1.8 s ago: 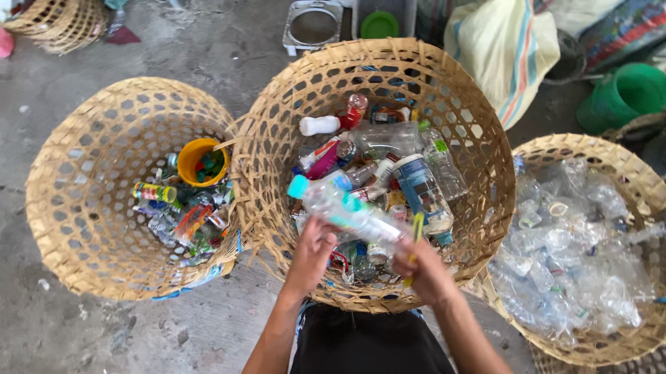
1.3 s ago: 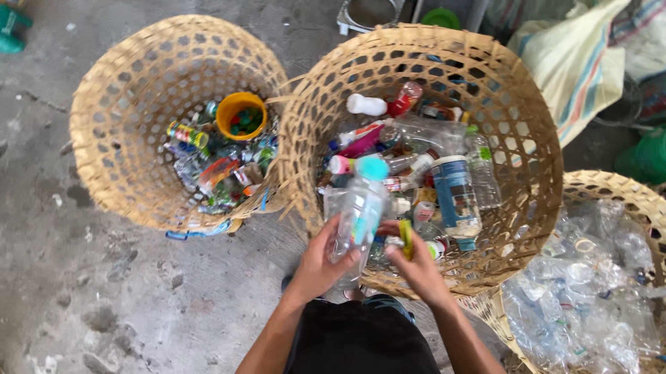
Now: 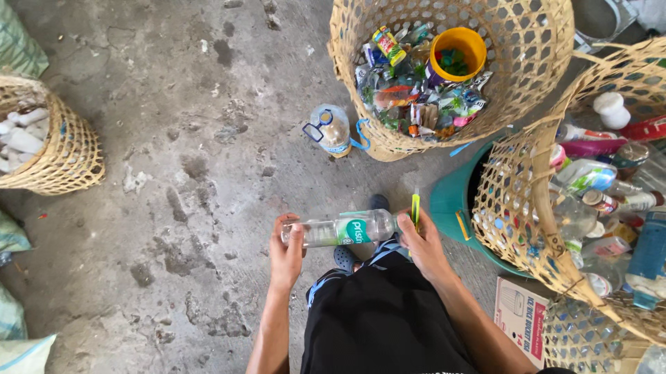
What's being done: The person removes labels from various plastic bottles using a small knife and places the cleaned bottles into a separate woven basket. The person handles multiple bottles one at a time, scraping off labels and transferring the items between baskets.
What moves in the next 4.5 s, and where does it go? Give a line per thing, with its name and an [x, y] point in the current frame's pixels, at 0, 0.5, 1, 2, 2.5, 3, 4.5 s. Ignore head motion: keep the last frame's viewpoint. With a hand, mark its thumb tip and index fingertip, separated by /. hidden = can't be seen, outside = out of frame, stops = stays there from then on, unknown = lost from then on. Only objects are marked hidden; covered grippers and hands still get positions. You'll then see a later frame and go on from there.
clear plastic water bottle with teal neck ring: [339, 230] [365, 150] [385, 77] [392, 34] [411, 35] [417, 32] [408, 0]
teal bottle cap: [413, 215] [424, 147] [493, 66] hidden hidden hidden hidden
clear and teal plastic label: [350, 230] [371, 148] [387, 73] [392, 28] [413, 29] [419, 26] outside
yellow utility knife: [415, 211] [443, 142] [510, 67] [456, 62] [458, 13] [461, 1] [426, 27]
left hand: [298, 225]/[298, 219] [331, 160]/[316, 132] [338, 76]/[347, 84] [372, 63]/[377, 54] [385, 63]/[389, 61] [390, 59]/[397, 59] [389, 38]/[395, 35]
right hand: [401, 216]/[398, 219] [427, 139]/[424, 143] [494, 64]/[489, 61] [453, 69]/[441, 68] [459, 24]/[459, 13] [461, 13]/[459, 3] [424, 42]/[427, 23]

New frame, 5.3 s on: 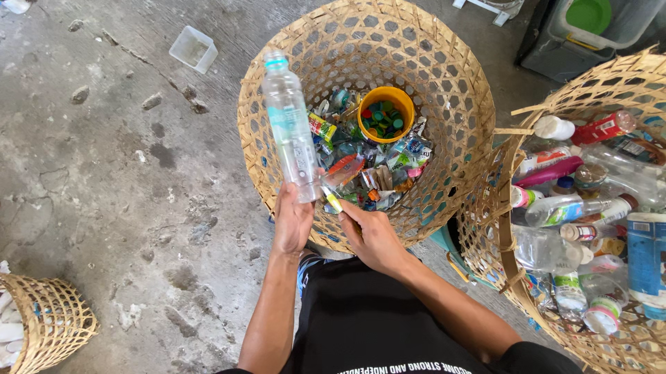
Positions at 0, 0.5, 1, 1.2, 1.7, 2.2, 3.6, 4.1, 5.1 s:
clear plastic water bottle with teal neck ring: [291, 128] [286, 125] [287, 121] [287, 117] [360, 157] [371, 161] [364, 171] stops
clear and teal plastic label: [289, 125] [285, 123] [286, 119] [286, 115] [359, 151] [370, 162] [365, 176] [353, 169] [337, 174]
yellow utility knife: [332, 199] [333, 200] [334, 198] [342, 200] [392, 179] [393, 183] [392, 190] [399, 185] [385, 192]
left hand: [291, 181]/[302, 161] [288, 179]/[302, 159] [290, 174]/[303, 152] [290, 174]/[302, 150] [326, 196]/[358, 192] [369, 212]/[350, 177] [345, 199]/[349, 182] [333, 198]/[341, 185] [318, 189]/[338, 189]
right hand: [341, 217]/[334, 196] [342, 218]/[334, 195] [342, 219]/[336, 202] [351, 217]/[344, 206] [379, 181]/[375, 166] [369, 184]/[367, 177] [365, 192]/[375, 165] [387, 180]/[382, 166] [361, 199]/[368, 182]

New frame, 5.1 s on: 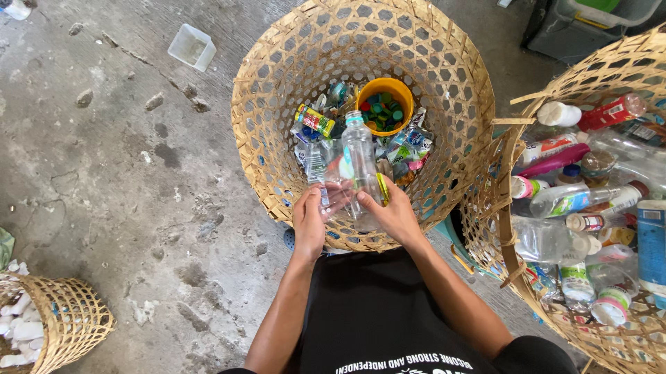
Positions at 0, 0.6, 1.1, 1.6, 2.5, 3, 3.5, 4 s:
clear plastic water bottle with teal neck ring: [360, 168] [383, 173] [414, 178] [416, 192] [378, 231] [378, 237] [434, 296] outside
clear and teal plastic label: [333, 171] [329, 176] [299, 174] [320, 156] hidden hidden hidden hidden
yellow utility knife: [382, 188] [407, 183] [433, 183] [441, 200] [400, 252] [408, 314] outside outside
left hand: [314, 188]/[335, 187] [288, 184]/[306, 182] [285, 181]/[298, 174] [308, 171]/[305, 163] [378, 204]/[393, 187] [367, 190]/[379, 186] [440, 234]/[441, 241] [535, 357]/[533, 356]
right hand: [358, 196]/[365, 178] [388, 190]/[382, 185] [423, 189]/[408, 189] [419, 205]/[413, 197] [376, 249]/[379, 241] [375, 298]/[414, 279] [423, 352]/[466, 357] outside

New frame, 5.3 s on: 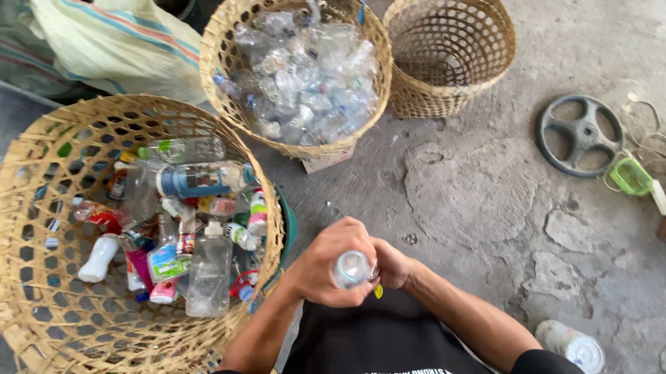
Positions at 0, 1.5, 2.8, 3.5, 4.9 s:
clear plastic water bottle with teal neck ring: [354, 269] [383, 37] outside outside outside
yellow utility knife: [378, 290] [423, 12] outside outside outside
left hand: [363, 284]/[365, 264] [379, 60]/[387, 46] [347, 1]/outside outside outside
right hand: [360, 241]/[352, 257] [410, 21]/outside [379, 4]/outside [372, 4]/outside outside

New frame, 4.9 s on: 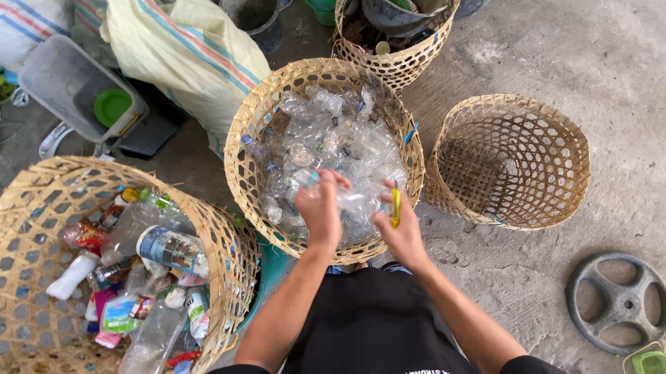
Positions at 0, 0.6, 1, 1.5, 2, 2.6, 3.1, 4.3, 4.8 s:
clear plastic water bottle with teal neck ring: [349, 196] [358, 197] [352, 195] [346, 205] [346, 203] [379, 253] [367, 211] hidden hidden
yellow utility knife: [395, 207] [391, 200] [394, 205] [377, 184] [374, 251] [383, 284] [387, 263] [418, 219] [357, 211]
left hand: [329, 173]/[336, 179] [348, 187]/[347, 184] [324, 171]/[334, 174] [341, 189]/[342, 189] [364, 203]/[362, 196] [379, 266]/[389, 247] [384, 219]/[381, 206] [311, 210]/[320, 206] [280, 269]/[289, 260]
right hand: [372, 214]/[374, 187] [375, 205]/[381, 195] [376, 205]/[381, 188] [379, 191]/[363, 207] [379, 192]/[361, 207] [359, 240]/[355, 247] [383, 204]/[367, 231] [412, 217]/[407, 206] [354, 215]/[345, 210]

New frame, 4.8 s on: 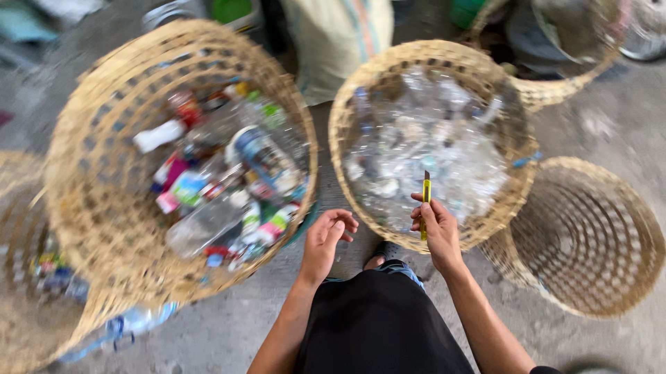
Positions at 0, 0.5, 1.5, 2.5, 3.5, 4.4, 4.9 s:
yellow utility knife: [426, 203] [311, 221] [215, 184] hidden [117, 301] outside outside
white milk bottle with blue and green label: [251, 218] [251, 218] [251, 218] [263, 215] [48, 310] outside outside
left hand: [341, 222]/[350, 217] [178, 295]/[194, 285] [135, 307]/[139, 301] [137, 266]/[138, 261] [58, 324]/[66, 295] outside outside
right hand: [423, 204]/[413, 196] [311, 234]/[304, 232] [215, 196]/[208, 199] [262, 225]/[282, 210] [99, 328]/[100, 289] outside outside

